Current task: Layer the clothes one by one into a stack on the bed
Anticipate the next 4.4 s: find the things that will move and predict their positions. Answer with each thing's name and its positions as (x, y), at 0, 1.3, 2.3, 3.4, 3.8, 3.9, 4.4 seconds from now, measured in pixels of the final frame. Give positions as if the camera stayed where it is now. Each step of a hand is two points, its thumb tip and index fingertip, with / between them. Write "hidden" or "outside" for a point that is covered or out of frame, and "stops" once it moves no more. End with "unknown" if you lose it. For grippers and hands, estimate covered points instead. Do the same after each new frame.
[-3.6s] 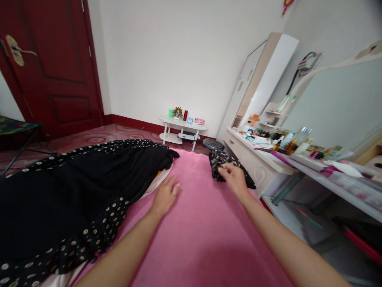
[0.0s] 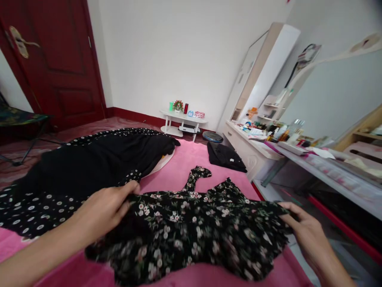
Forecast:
black floral garment: (194, 231) (180, 164) (96, 153) stops
plain black garment with white label: (226, 157) (226, 157) (226, 157) (196, 184) (209, 209) (208, 210) (198, 188)
left hand: (128, 208)/(140, 200) (120, 178)/(135, 174) (184, 182)/(187, 175) (171, 171)/(172, 168) (189, 211)/(194, 195) (188, 217)/(191, 201) (197, 155)/(194, 154)
right hand: (278, 213)/(276, 209) (211, 142)/(210, 142) (193, 184)/(188, 180) (178, 212)/(171, 206) (210, 183)/(211, 176) (209, 187)/(210, 182) (251, 147)/(250, 150)

